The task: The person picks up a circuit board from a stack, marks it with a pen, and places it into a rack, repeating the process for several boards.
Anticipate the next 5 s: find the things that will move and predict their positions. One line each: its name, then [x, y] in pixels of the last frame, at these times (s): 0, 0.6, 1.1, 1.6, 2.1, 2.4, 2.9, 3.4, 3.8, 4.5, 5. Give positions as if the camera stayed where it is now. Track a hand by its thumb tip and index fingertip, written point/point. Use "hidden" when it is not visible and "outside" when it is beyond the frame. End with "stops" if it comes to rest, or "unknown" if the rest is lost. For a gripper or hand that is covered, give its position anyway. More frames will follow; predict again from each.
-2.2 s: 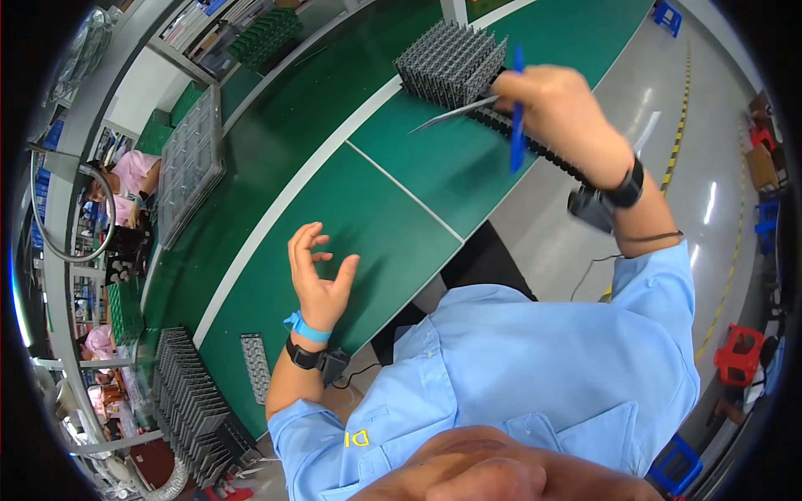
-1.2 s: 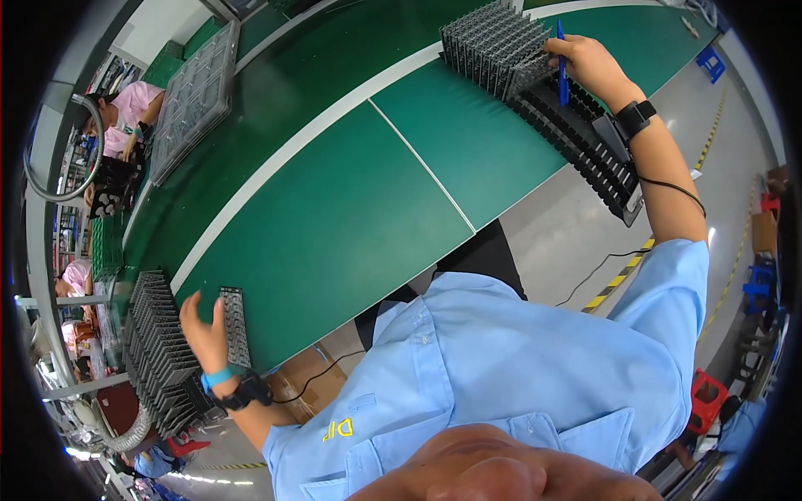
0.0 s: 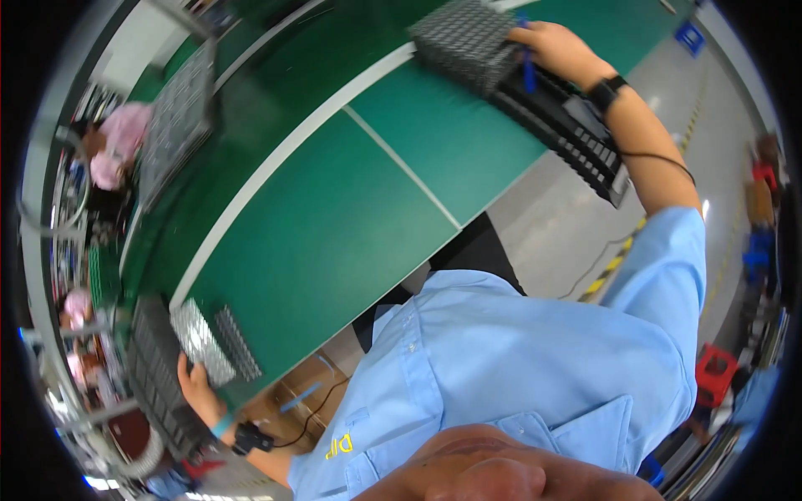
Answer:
blue marker pen: [528, 56] [454, 198] [454, 245] [378, 175] [376, 174] [375, 175] [376, 178] [375, 177] [376, 166] [385, 183] [397, 189]
circuit board panel: [503, 68] [521, 66] stops
circuit board panel: [202, 342] [385, 219] [382, 234] [389, 233] [385, 235] stops
left hand: [198, 357]/[190, 346] [334, 236]/[331, 233] [354, 235]/[336, 203] [368, 244]/[335, 205] [365, 244]/[335, 208] [359, 238]/[334, 210] stops
right hand: [529, 52]/[519, 37] [418, 232]/[414, 158] [434, 266]/[427, 234] [349, 189]/[360, 192] [341, 196]/[362, 188] [341, 198]/[361, 188] [343, 198]/[361, 190] [342, 195]/[360, 189] [344, 190]/[362, 182] [351, 201]/[368, 196] [360, 208]/[378, 202]

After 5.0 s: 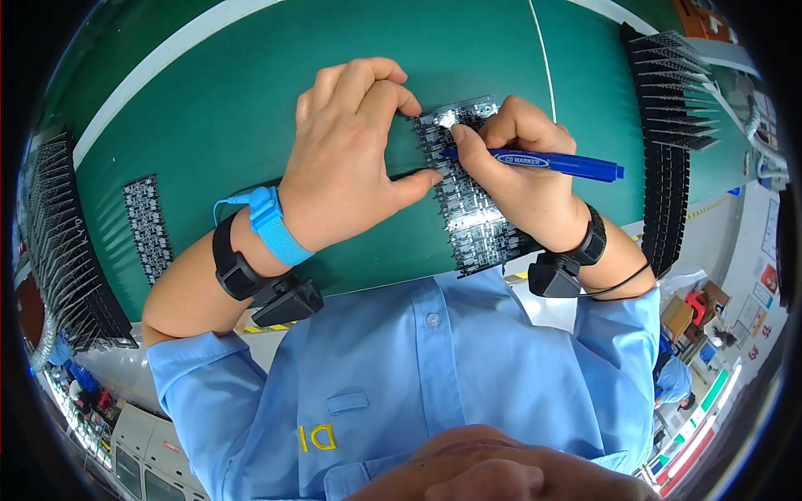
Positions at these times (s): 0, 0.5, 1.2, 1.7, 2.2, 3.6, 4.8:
blue marker pen: [536, 162] [529, 162] [534, 180] [537, 179] [539, 192] [535, 215] [536, 231]
left hand: [412, 168]/[410, 109] [417, 167]/[408, 110] [419, 187]/[413, 133] [418, 191]/[415, 130] unknown
right hand: [453, 134]/[493, 152] [448, 133]/[489, 152] [455, 154]/[493, 170] [460, 150]/[496, 166] [462, 164]/[499, 183] [462, 181]/[503, 203] [472, 198]/[501, 215]

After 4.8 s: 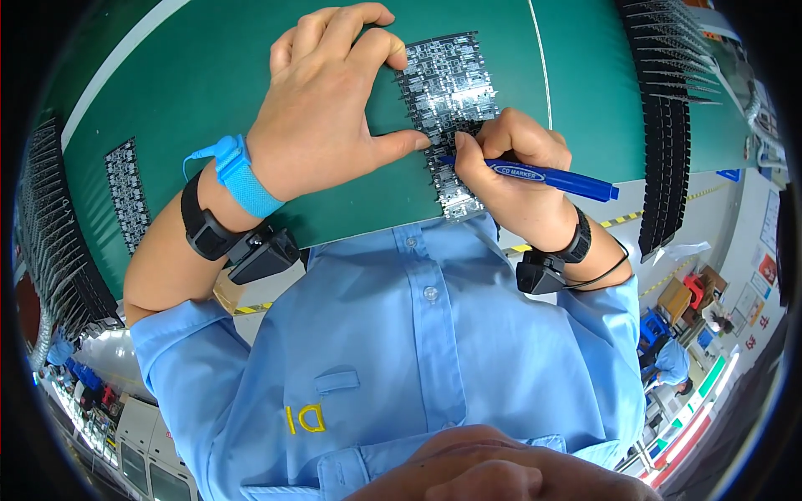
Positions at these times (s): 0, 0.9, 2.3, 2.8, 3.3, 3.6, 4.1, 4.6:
blue marker pen: [530, 175] [533, 189] [550, 194] [536, 219] [534, 218] [561, 198] [558, 37] [549, 47]
right hand: [458, 141]/[490, 157] [461, 157]/[495, 175] [476, 169]/[513, 188] [472, 187]/[506, 208] [465, 189]/[500, 207] [488, 172]/[524, 187] [485, 19]/[527, 43] [478, 24]/[519, 45]

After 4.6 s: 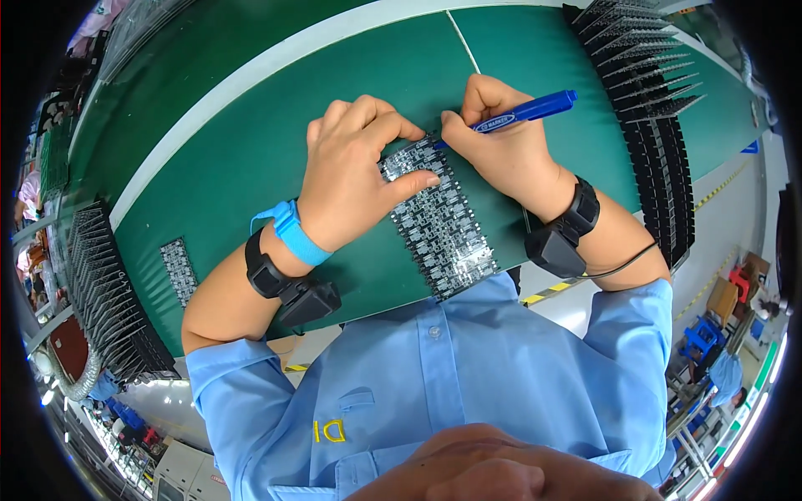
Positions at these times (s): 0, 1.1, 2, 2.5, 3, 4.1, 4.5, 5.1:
blue marker pen: [508, 119] [521, 139] [526, 132] [529, 157] [533, 153] [545, 169] [540, 187] [550, 197]
left hand: [425, 180]/[415, 140] [425, 183]/[414, 142] [423, 186]/[414, 140] [419, 192]/[414, 140] [420, 189]/[415, 142] [423, 204]/[410, 169] stops
right hand: [441, 116]/[479, 128] [452, 132]/[487, 145] [457, 132]/[494, 142] [458, 148]/[493, 162] [459, 148]/[497, 160] [475, 162]/[511, 175] [471, 178]/[506, 188] [483, 184]/[518, 196]

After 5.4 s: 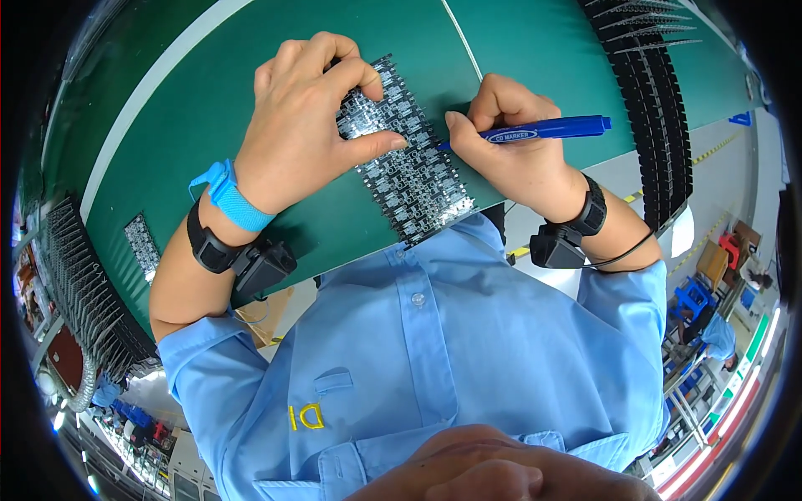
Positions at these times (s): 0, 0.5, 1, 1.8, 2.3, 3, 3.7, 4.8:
blue marker pen: [528, 132] [535, 127] [536, 155] [544, 158] [538, 170] [544, 180] [541, 184] [547, 199]
left hand: [377, 142]/[365, 96] [377, 141]/[366, 95] [399, 191]/[407, 136] [398, 194]/[409, 135] stops
right hand: [447, 119]/[488, 133] [452, 116]/[492, 129] [460, 136]/[497, 155] [469, 135]/[507, 154] [463, 150]/[501, 169] [473, 160]/[511, 178] [471, 166]/[511, 184] [477, 181]/[517, 199]

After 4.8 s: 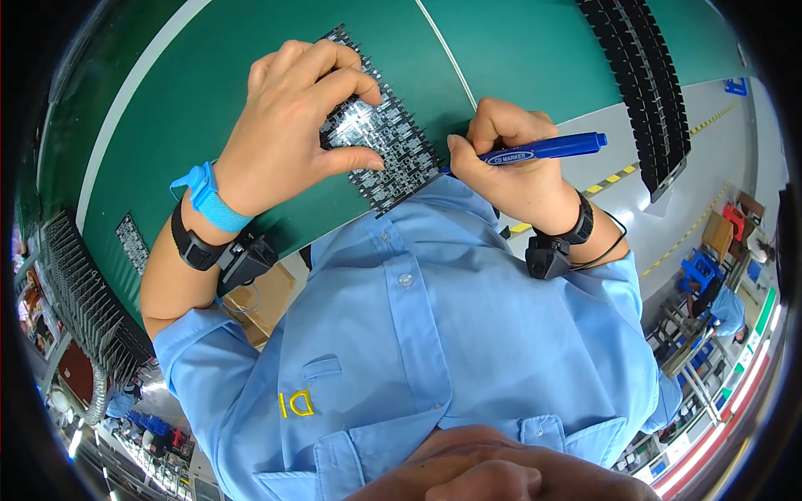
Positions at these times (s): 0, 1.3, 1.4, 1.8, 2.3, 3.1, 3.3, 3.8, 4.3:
blue marker pen: [526, 153] [426, 121] [484, 83] [507, 122] [460, 104] [366, 27] [359, 38] [367, 44] [361, 47]
circuit board panel: hidden [388, 63] [448, 34] [476, 22] stops
circuit board panel: [133, 244] [135, 263] [155, 264] [165, 245] [339, 154] [316, 145] stops
right hand: [448, 140]/[493, 155] [402, 141]/[411, 90] [444, 106]/[463, 57] [452, 146]/[495, 80] [369, 105]/[376, 84] [290, 63]/[325, 56] [286, 65]/[323, 59] [293, 61]/[326, 58] [288, 67]/[323, 62]

